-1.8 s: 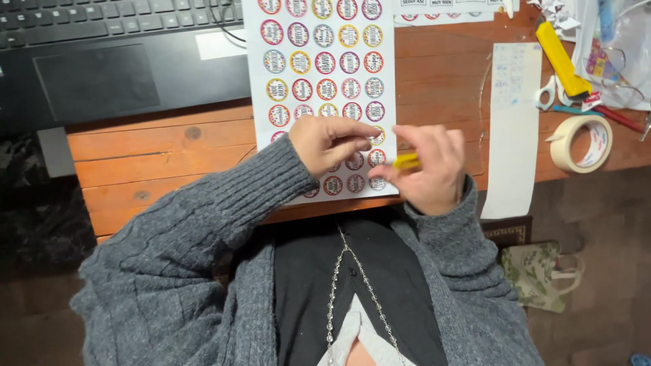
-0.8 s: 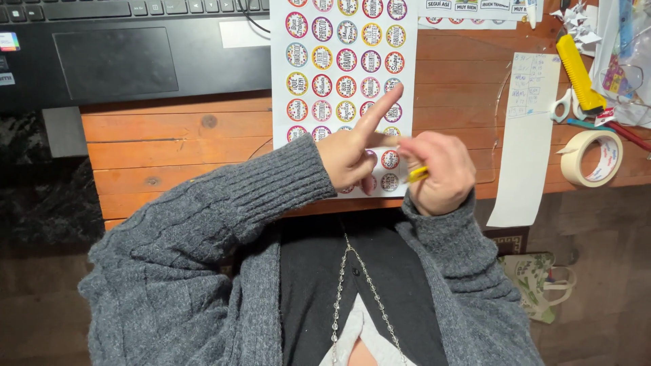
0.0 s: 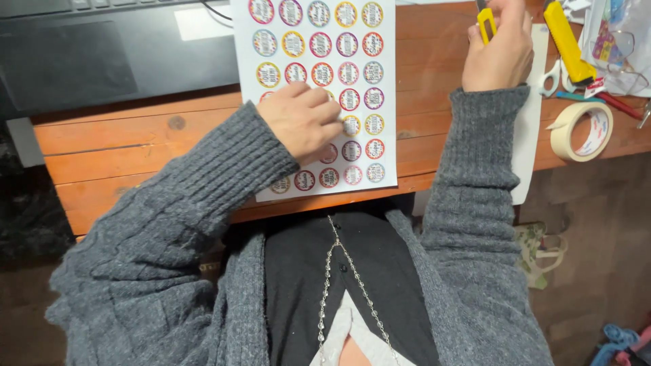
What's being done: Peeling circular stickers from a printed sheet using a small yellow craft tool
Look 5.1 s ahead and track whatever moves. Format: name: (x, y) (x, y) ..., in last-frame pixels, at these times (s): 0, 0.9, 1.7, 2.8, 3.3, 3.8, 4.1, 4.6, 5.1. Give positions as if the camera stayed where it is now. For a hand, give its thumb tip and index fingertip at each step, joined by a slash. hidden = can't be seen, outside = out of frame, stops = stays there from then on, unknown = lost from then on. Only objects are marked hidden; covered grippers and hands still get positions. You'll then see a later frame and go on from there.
white sheet of round stickers: (322, 87) (322, 87) (313, 90) (298, 87) (295, 83) (294, 80) stops
small yellow craft knife: (487, 24) (473, 43) (450, 117) (419, 122) (393, 129) (389, 128) (388, 129) stops
left hand: (325, 132)/(329, 126) (330, 156)/(354, 148) (343, 152)/(351, 148) (350, 165)/(362, 134) (349, 160)/(362, 135) (347, 149)/(361, 135) stops
right hand: (475, 25)/(495, 11) (457, 23)/(481, 65) (441, 118)/(455, 106) (426, 135)/(421, 115) (407, 146)/(394, 120) (404, 148)/(391, 121) (405, 156)/(389, 125) (402, 157)/(388, 126) (398, 158)/(387, 129)

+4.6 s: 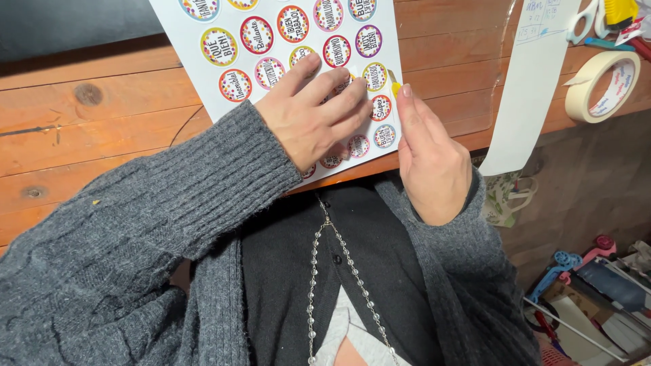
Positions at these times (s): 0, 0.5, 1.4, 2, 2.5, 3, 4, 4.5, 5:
white sheet of round stickers: (297, 42) (297, 41) (295, 62) stops
small yellow craft knife: (400, 96) (398, 98) (446, 93) (411, 92) (408, 94) stops
left hand: (353, 114)/(368, 101) (351, 114)/(368, 99) (354, 123)/(376, 96) (364, 147)/(379, 94) (364, 144)/(380, 93) (365, 141)/(380, 93) (363, 128)/(382, 93) stops
right hand: (413, 128)/(403, 92) (408, 129)/(402, 96) (441, 112)/(455, 77) (416, 119)/(421, 88) (416, 123)/(417, 91) (409, 120)/(412, 93) (407, 126)/(413, 95) stops

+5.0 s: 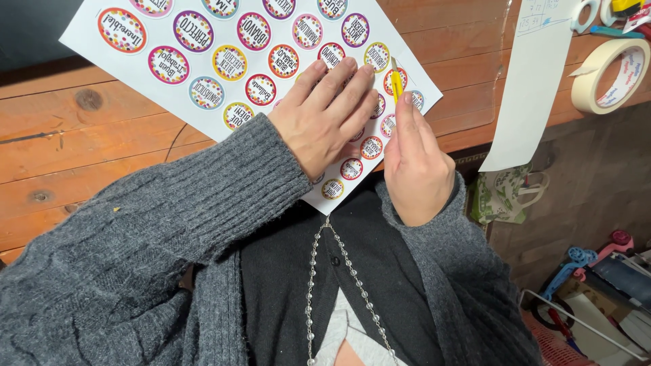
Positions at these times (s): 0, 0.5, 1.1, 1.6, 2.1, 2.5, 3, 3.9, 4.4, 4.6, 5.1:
white sheet of round stickers: (293, 69) (291, 68) (292, 70) (291, 68) (287, 63) (281, 69) (288, 67) (304, 55) (310, 33) stops
small yellow craft knife: (399, 89) (399, 90) (416, 16) (423, 14) (456, 10) (498, 45) (486, 70) (418, 87) (375, 75) (358, 84) (348, 84)
left hand: (361, 128)/(376, 93) (359, 137)/(374, 90) (358, 147)/(372, 93) (358, 145)/(373, 90) (354, 146)/(364, 83) (292, 43)/(291, 45) (324, 134)/(308, 50) (287, 61)/(304, 68) (285, 82)/(299, 88) (289, 85)/(295, 88) (292, 86)/(297, 87)
right hand: (401, 127)/(406, 97) (406, 127)/(409, 97) (379, 53)/(417, 35) (393, 46)/(415, 31) (427, 11)/(421, 25) (452, 48)/(461, 57) (477, 88)/(468, 63) (414, 106)/(405, 73) (406, 64)/(369, 61) (374, 68)/(347, 70) (364, 68)/(340, 75)

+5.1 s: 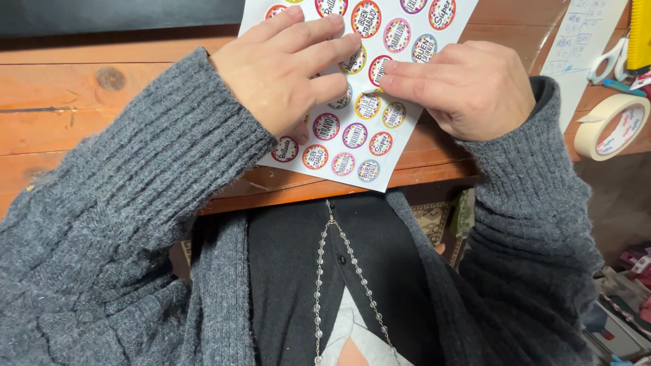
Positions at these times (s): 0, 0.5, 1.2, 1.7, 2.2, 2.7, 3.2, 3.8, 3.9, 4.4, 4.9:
small yellow craft knife: (389, 91) (386, 91) (390, 92) (389, 92) (391, 97) (392, 97) (394, 99) (395, 98) (395, 98) stops
right hand: (408, 78)/(381, 81) (408, 75)/(380, 81) (409, 76)/(386, 80) (406, 80)/(387, 80) (423, 91)/(392, 87) (422, 96)/(394, 91) (421, 98)/(395, 89) (423, 102)/(400, 90) (421, 104)/(398, 91) (420, 105)/(398, 90) (423, 116)/(401, 95)

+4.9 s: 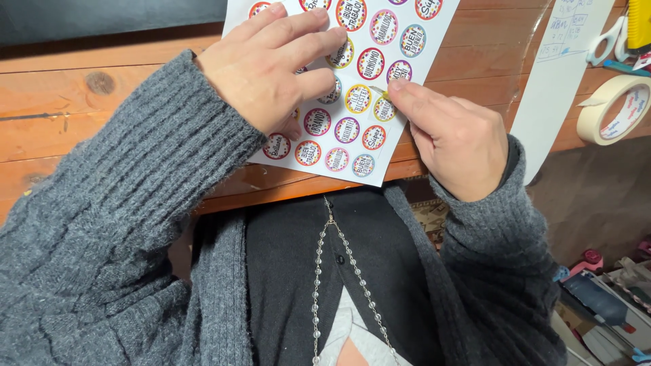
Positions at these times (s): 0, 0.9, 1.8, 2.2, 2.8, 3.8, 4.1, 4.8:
white sheet of round stickers: (345, 34) (344, 31) (344, 30) (331, 31) (333, 30) (332, 32) (323, 37) (322, 35)
small yellow craft knife: (389, 97) (398, 88) (397, 94) (400, 79) (402, 82) (402, 89) (406, 72) (407, 71)
left hand: (314, 84)/(319, 83) (330, 88)/(356, 85) (333, 89)/(355, 83) (339, 99)/(360, 69) (350, 115)/(360, 71) (346, 102)/(360, 69) (360, 122)/(361, 66) (371, 132)/(363, 68)
right hand: (416, 109)/(392, 89) (416, 101)/(402, 78) (414, 112)/(404, 85) (428, 98)/(406, 68) (427, 103)/(410, 74) (422, 113)/(410, 80) (423, 88)/(408, 63) (422, 88)/(414, 62)

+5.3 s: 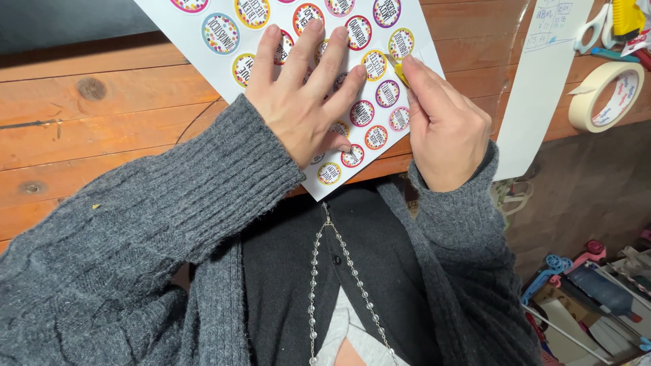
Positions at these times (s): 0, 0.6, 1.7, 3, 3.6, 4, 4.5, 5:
small yellow craft knife: (402, 72) (402, 71) (402, 75) (401, 80) (406, 59) (405, 62) (405, 66) (405, 69)
left hand: (368, 130)/(358, 68) (368, 127)/(359, 69) (361, 114)/(360, 69) (356, 107)/(362, 68) (370, 142)/(368, 60) (365, 135)/(367, 62) (360, 131)/(367, 61) (355, 124)/(369, 60)
right hand: (416, 88)/(408, 63) (417, 87)/(409, 62) (420, 95)/(408, 66) (417, 105)/(410, 72) (430, 80)/(412, 50) (426, 87)/(413, 52) (424, 88)/(414, 54) (422, 91)/(412, 61)

